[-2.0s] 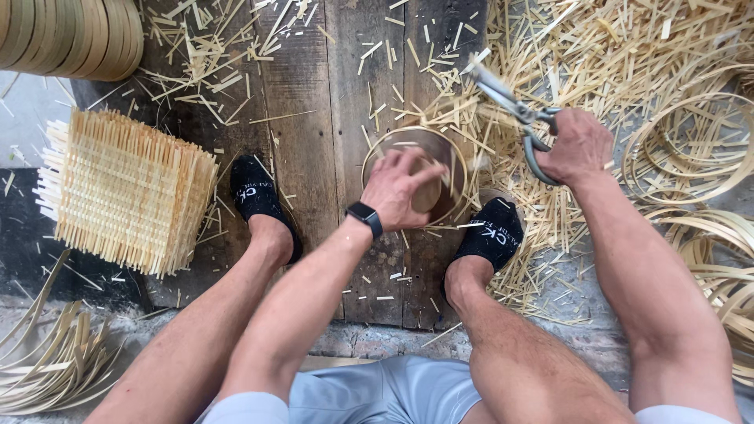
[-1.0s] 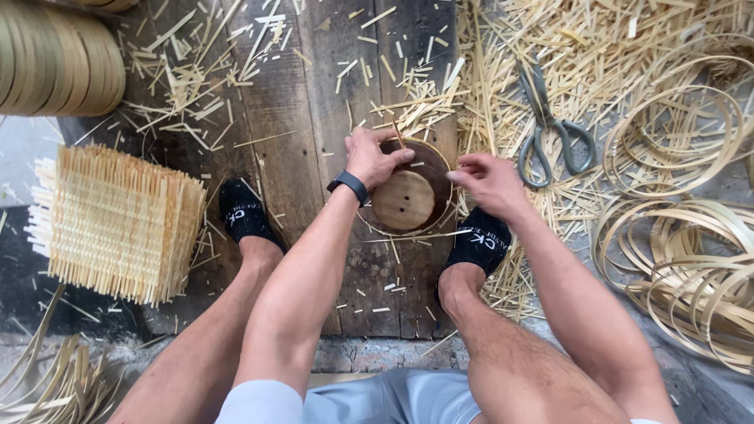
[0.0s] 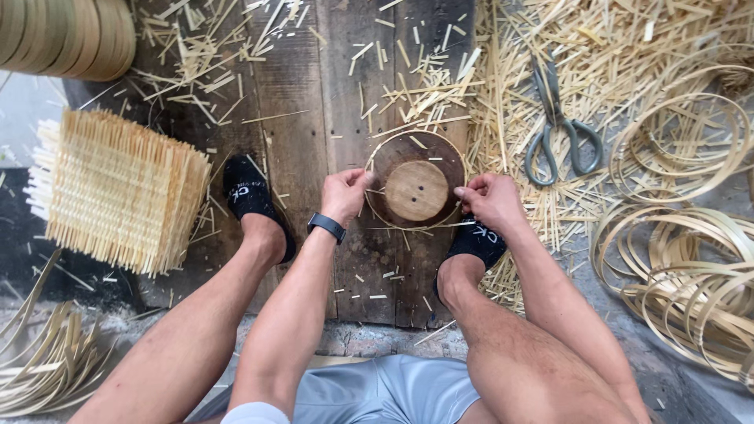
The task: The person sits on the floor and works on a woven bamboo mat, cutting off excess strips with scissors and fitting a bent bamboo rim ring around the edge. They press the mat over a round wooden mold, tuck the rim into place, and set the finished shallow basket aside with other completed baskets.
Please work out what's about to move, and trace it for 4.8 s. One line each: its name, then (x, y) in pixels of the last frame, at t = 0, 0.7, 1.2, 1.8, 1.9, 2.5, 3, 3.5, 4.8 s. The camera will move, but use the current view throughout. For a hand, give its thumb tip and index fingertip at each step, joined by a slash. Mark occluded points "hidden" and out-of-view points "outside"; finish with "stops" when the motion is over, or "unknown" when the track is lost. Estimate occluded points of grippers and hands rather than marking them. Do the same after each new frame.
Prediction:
round wooden mold: (416, 184) (416, 162) (424, 170) (476, 178) (480, 181) (408, 162) (391, 149) (388, 192) hidden
shallow woven bamboo basket: (416, 180) (416, 161) (413, 159) (359, 213) (359, 158) hidden hidden hidden hidden
woven bamboo mat: hidden hidden hidden hidden hidden hidden (116, 172) (332, 130) (389, 159)
left hand: (373, 168)/(368, 168) (394, 190)/(402, 194) (396, 186)/(389, 160) (324, 193)/(322, 200) (318, 148)/(317, 149) (376, 146)/(369, 135) (171, 195)/(139, 174) (335, 188)/(354, 170) (262, 150)/(241, 139)
right hand: (459, 191)/(466, 195) (446, 192)/(449, 195) (420, 192)/(453, 142) (510, 183)/(483, 162) (513, 184)/(485, 170) (466, 156)/(437, 161) (442, 176)/(435, 183) (467, 149)/(443, 153) (640, 157)/(642, 158)

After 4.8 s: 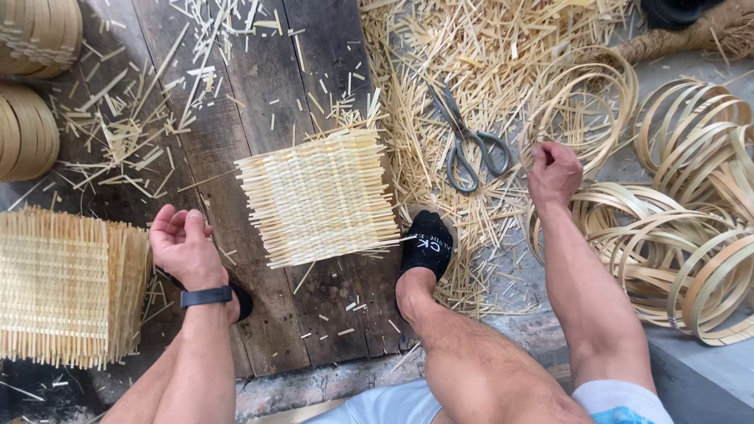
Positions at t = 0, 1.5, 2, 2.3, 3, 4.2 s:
bamboo rim ring: (577, 112) (314, 186) (327, 186) (326, 185) (333, 184) (336, 195)
left hand: (197, 208)/(174, 202) (245, 184)/(259, 182) (280, 191)/(273, 184) (279, 187)/(271, 183) (283, 187)/(278, 183) (318, 141)/(320, 146)
right hand: (537, 147)/(538, 147) (361, 158)/(357, 154) (370, 172)/(372, 162) (369, 170)/(372, 162) (377, 173)/(381, 166) (331, 145)/(335, 148)

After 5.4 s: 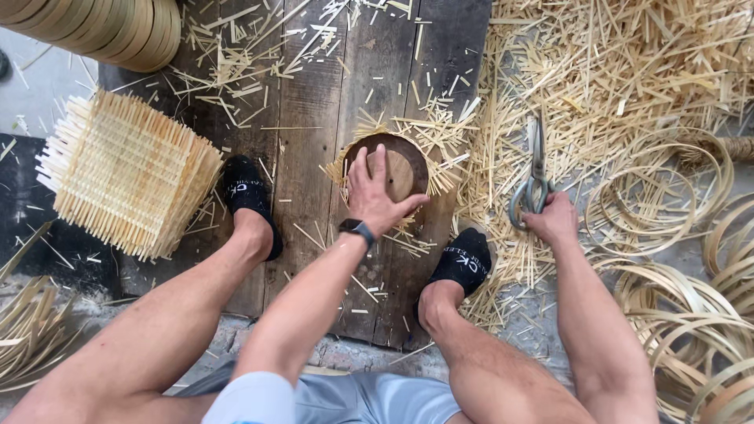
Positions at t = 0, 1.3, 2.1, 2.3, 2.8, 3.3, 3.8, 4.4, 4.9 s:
large metal scissors: (536, 177) (481, 188) (477, 179) (484, 184) (471, 179) (475, 182) (477, 182) (466, 184) (477, 176)
round wooden mold: (389, 171) (410, 186) (407, 185) (407, 187) (407, 189) (404, 192) stops
woven bamboo mat: (389, 171) (410, 183) (408, 183) (407, 185) (407, 188) (404, 191) (407, 193) (403, 195) (402, 197)
left hand: (418, 200)/(378, 149) (428, 219)/(418, 159) (430, 213)/(415, 155) (414, 226)/(424, 169) (427, 217)/(417, 160) (410, 228)/(431, 174) (406, 227)/(433, 185) (415, 229)/(426, 172) (419, 235)/(427, 174)
right hand: (521, 213)/(541, 201) (497, 203)/(510, 198) (489, 197)/(511, 184) (498, 192)/(507, 185) (492, 199)/(512, 182) (497, 190)/(508, 190) (487, 195)/(508, 187) (492, 192)/(502, 188) (486, 192)/(509, 184)

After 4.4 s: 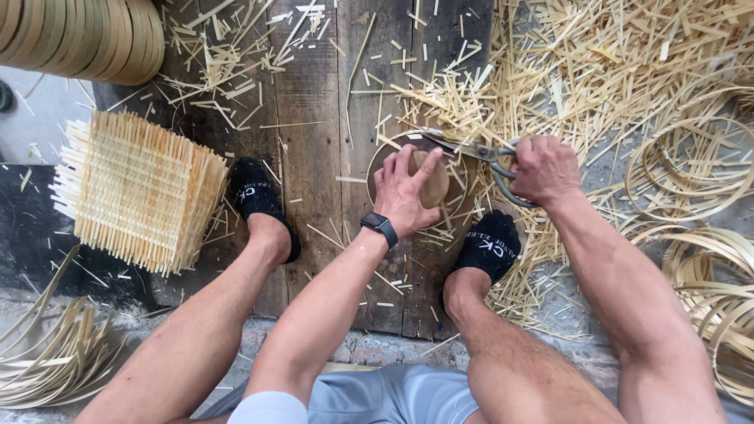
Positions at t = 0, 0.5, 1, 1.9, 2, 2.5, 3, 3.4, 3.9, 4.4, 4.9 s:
large metal scissors: (487, 154) (498, 145) (545, 128) (558, 124) stops
round wooden mold: (417, 177) (416, 179) (419, 180) (425, 194) (424, 194) (422, 187) (412, 177) (446, 159) (511, 177) (459, 171) (415, 155)
woven bamboo mat: (417, 177) (416, 179) (419, 175) (425, 191) (424, 193) (421, 188) (409, 177) (431, 144) (380, 214) hidden hidden
left hand: (435, 211)/(439, 148) (439, 217)/(441, 150) (420, 155)/(400, 126) (400, 154)/(388, 142) (389, 173)/(379, 164) (381, 175)/(374, 168) (390, 197)/(392, 200) (414, 157)/(411, 140) (350, 191)/(345, 193) (426, 159)/(434, 173) (204, 202)/(166, 173)
right hand: (516, 161)/(527, 155) (509, 162)/(535, 150) (541, 165)/(580, 134) (462, 187)/(474, 193) (463, 192)/(471, 197) (463, 187)/(461, 184) (446, 194)/(445, 198) (428, 184)/(452, 163) (538, 197)/(512, 173) (502, 176)/(465, 174) (451, 184)/(444, 192)

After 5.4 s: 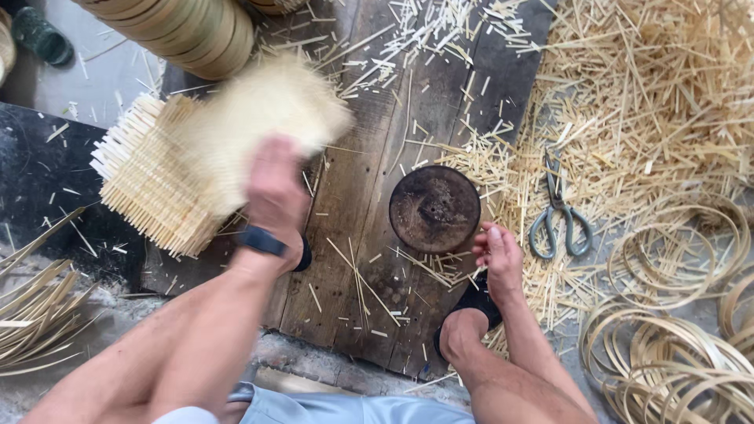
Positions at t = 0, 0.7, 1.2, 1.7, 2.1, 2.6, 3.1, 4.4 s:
woven bamboo mat: (259, 130) (438, 214) (440, 216) stops
bamboo rim ring: hidden hidden (681, 267) (455, 214) (449, 265) (452, 235) (435, 217) (439, 222)
left hand: (281, 167)/(292, 143) (388, 211)/(383, 200) (342, 191)/(318, 173) (410, 158)/(424, 174) (423, 205)/(416, 217) (406, 195)/(407, 186) (397, 199)/(392, 188) (431, 181)/(432, 168)
right hand: (494, 230)/(481, 227) (466, 232)/(476, 224) (609, 274)/(623, 279) (517, 265)/(506, 247) (506, 223)/(504, 250) (516, 248)/(515, 239) (481, 218)/(487, 209) (451, 232)/(470, 200)

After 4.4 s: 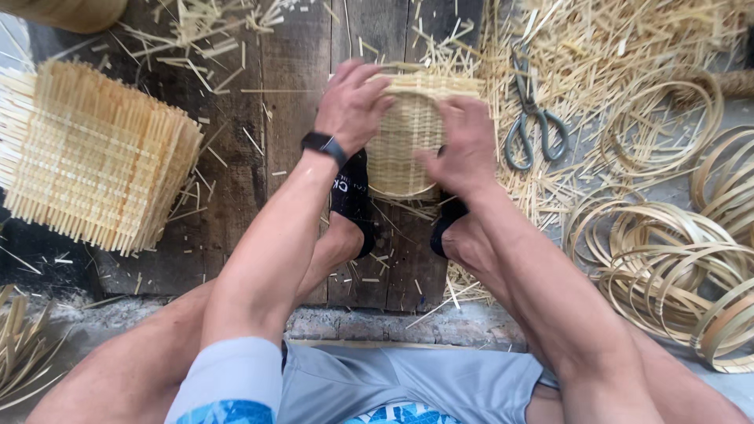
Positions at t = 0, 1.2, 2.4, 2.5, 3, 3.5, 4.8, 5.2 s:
large metal scissors: (529, 108) (529, 108) (533, 144) (525, 158) (486, 169) (490, 137) (471, 130) (476, 135)
round wooden mold: hidden hidden (412, 139) (408, 143) (408, 141) (414, 137) (412, 148) (411, 154)
woven bamboo mat: (410, 135) (406, 138) (418, 135) (414, 140) (412, 139) (410, 139) (414, 146) (414, 150)
left hand: (390, 100)/(387, 84) (410, 83)/(408, 85) (430, 166)/(428, 104) (427, 170)/(434, 108) (430, 166)/(416, 113) (437, 165)/(434, 110) (431, 183)/(437, 124) (423, 193)/(447, 139)
right hand: (421, 155)/(435, 113) (423, 92)/(413, 104) (505, 174)/(516, 173) (500, 177)/(514, 184) (468, 189)/(477, 197) (499, 150)/(516, 144) (496, 141)/(508, 132) (498, 142)/(510, 140)

